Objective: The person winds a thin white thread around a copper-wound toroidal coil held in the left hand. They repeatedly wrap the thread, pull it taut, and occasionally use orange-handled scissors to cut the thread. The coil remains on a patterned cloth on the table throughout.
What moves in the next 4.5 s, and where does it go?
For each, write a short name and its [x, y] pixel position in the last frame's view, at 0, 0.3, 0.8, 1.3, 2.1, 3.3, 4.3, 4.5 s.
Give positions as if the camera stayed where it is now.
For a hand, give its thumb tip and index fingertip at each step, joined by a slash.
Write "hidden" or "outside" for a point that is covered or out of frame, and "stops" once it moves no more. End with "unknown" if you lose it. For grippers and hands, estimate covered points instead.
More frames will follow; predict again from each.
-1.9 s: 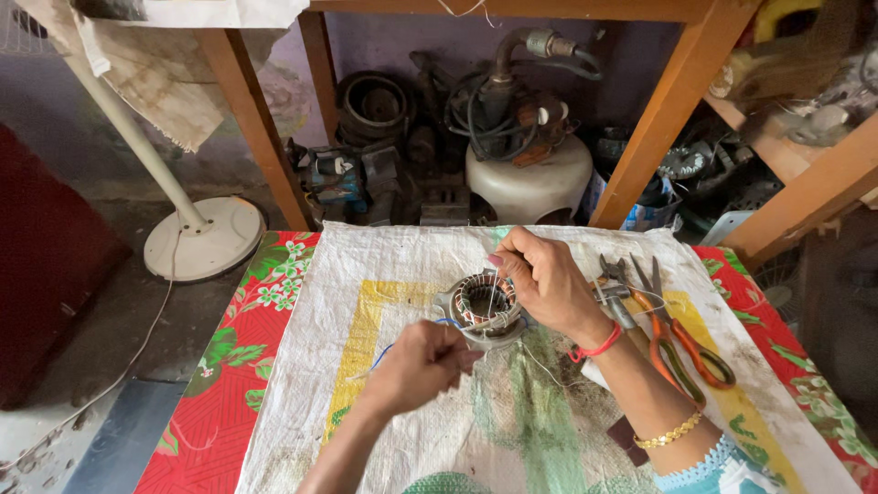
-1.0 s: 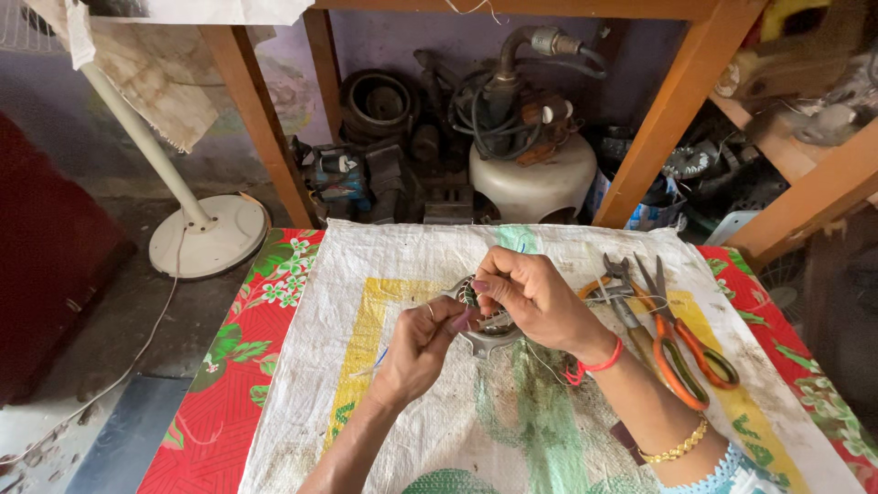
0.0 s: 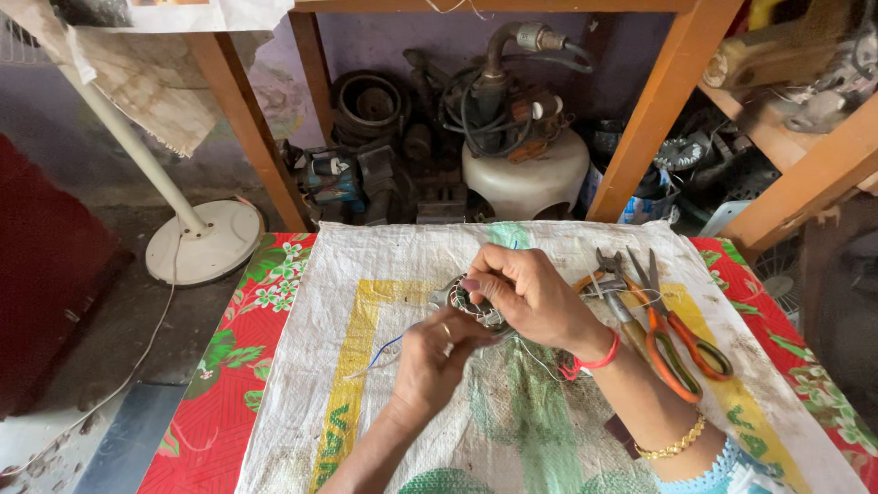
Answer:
thin white thread: [476, 309] [456, 326] [475, 315] [472, 315] [491, 313] [479, 305] stops
left hand: [480, 342]/[488, 337] [476, 321]/[471, 311] [469, 303]/[463, 303] [467, 301]/[459, 304] [476, 320]/[477, 302] [458, 323]/[469, 305] [468, 301]/[468, 310] [463, 320]/[464, 325]
right hand: [463, 281]/[475, 294] [456, 322]/[475, 324] [486, 299]/[476, 282] [479, 318]/[466, 301] [475, 297]/[471, 303] [481, 309]/[490, 283] [480, 297]/[492, 295] [493, 283]/[501, 286]

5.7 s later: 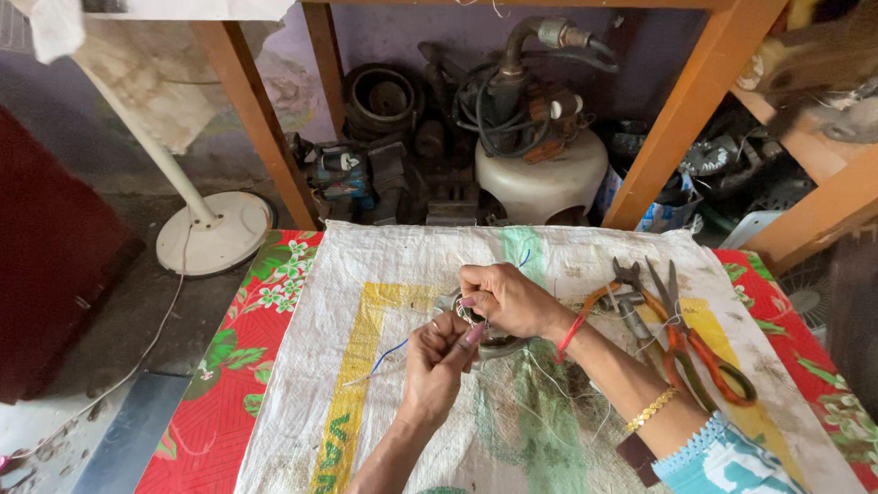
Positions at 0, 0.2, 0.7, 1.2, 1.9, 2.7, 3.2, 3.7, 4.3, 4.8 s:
thin white thread: [480, 321] [479, 320] [479, 323] [474, 331] [472, 326] [475, 341] [478, 334] [483, 334] [483, 319] [481, 318]
left hand: [478, 329]/[473, 346] [477, 327]/[468, 349] [475, 334]/[470, 355] [467, 351]/[460, 348] [471, 347]/[469, 346] [482, 366]/[471, 351] [491, 346]/[475, 364] [489, 349]/[486, 362] [481, 326]/[486, 334] [475, 327]/[478, 335]

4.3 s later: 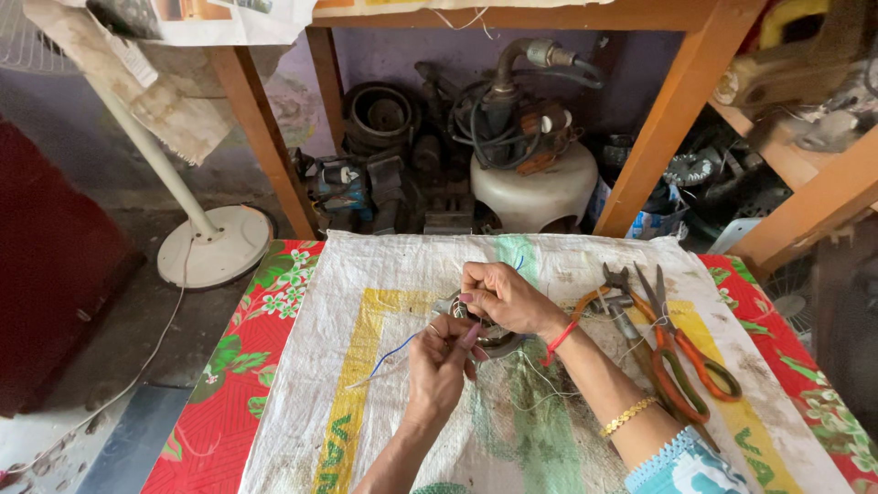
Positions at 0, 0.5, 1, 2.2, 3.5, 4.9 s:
right hand: [458, 299]/[476, 303] [460, 299]/[477, 299] [462, 302]/[478, 301] [461, 321]/[475, 320] [475, 323]/[469, 319] [470, 322]/[484, 321]

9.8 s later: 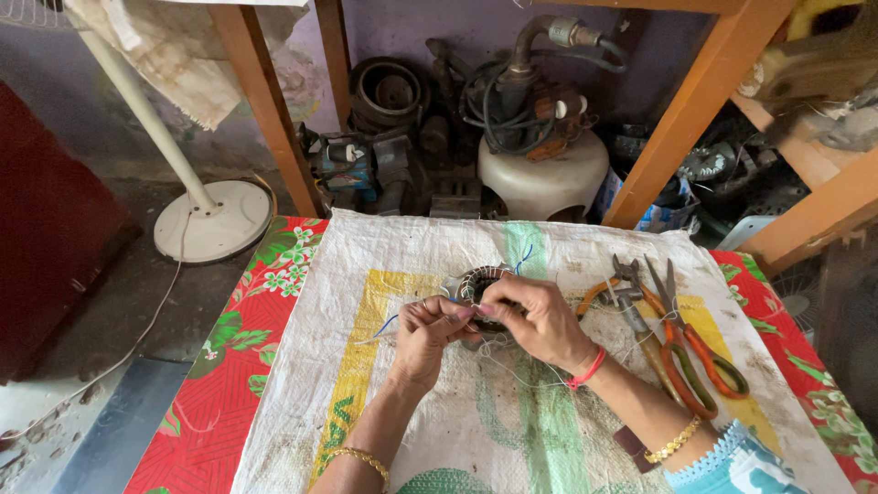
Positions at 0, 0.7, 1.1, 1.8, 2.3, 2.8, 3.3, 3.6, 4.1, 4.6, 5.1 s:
thin white thread: [479, 312] [490, 306] [506, 396] [508, 286] [539, 329] [584, 248] [536, 313] [518, 288] [504, 307] [543, 331] [531, 327]
left hand: [466, 310]/[467, 314] [460, 362]/[462, 364] outside [328, 305]/[353, 325] [502, 326]/[476, 266] [343, 220]/[337, 219] [548, 337]/[539, 301] [485, 274]/[475, 284] [422, 316]/[416, 314] [541, 337]/[535, 324] [510, 326]/[504, 303]
right hand: [484, 307]/[488, 309] [517, 275]/[526, 275] [496, 364]/[483, 377] [650, 256]/[651, 277] [544, 318]/[564, 324] [632, 260]/[635, 280] [542, 307]/[554, 324] [548, 292]/[552, 315] [555, 301]/[557, 310] [567, 315]/[564, 314] [585, 303]/[581, 304]

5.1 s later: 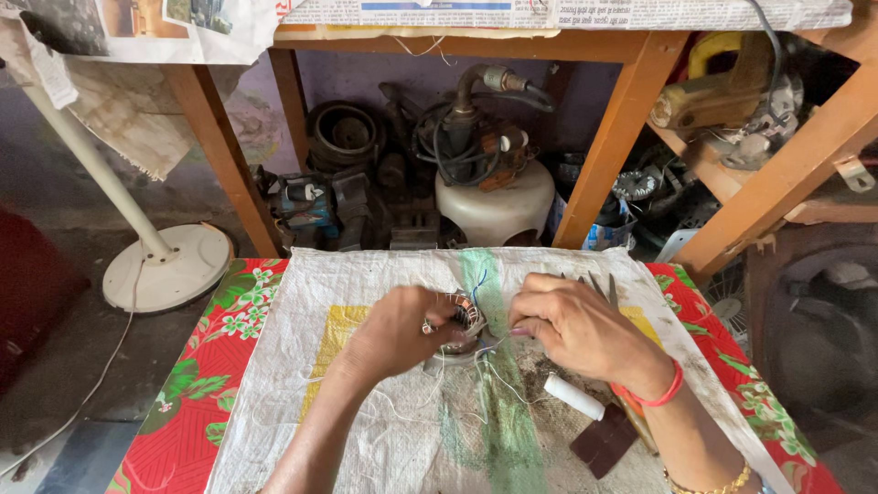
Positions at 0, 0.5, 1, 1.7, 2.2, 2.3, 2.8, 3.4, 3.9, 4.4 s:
thin white thread: [481, 351] [495, 338] [505, 339] [477, 373] [465, 370] [470, 369] [478, 367] [513, 373] [489, 374] [488, 372]
left hand: [464, 353]/[457, 331] [494, 348]/[489, 345] [465, 302]/[460, 304] [462, 337]/[455, 340] [439, 329]/[431, 337] [428, 326]/[420, 333] [444, 343]/[441, 350] [447, 319]/[443, 291] [449, 302]/[420, 280] [440, 352]/[449, 319]
right hand: [525, 325]/[521, 326] [516, 301]/[513, 285] [550, 360]/[541, 342] [483, 367]/[490, 366] [489, 372]/[490, 376] [485, 377]/[489, 380] [486, 379]/[487, 379] [520, 350]/[524, 357] [499, 368]/[505, 373] [491, 379]/[502, 389]

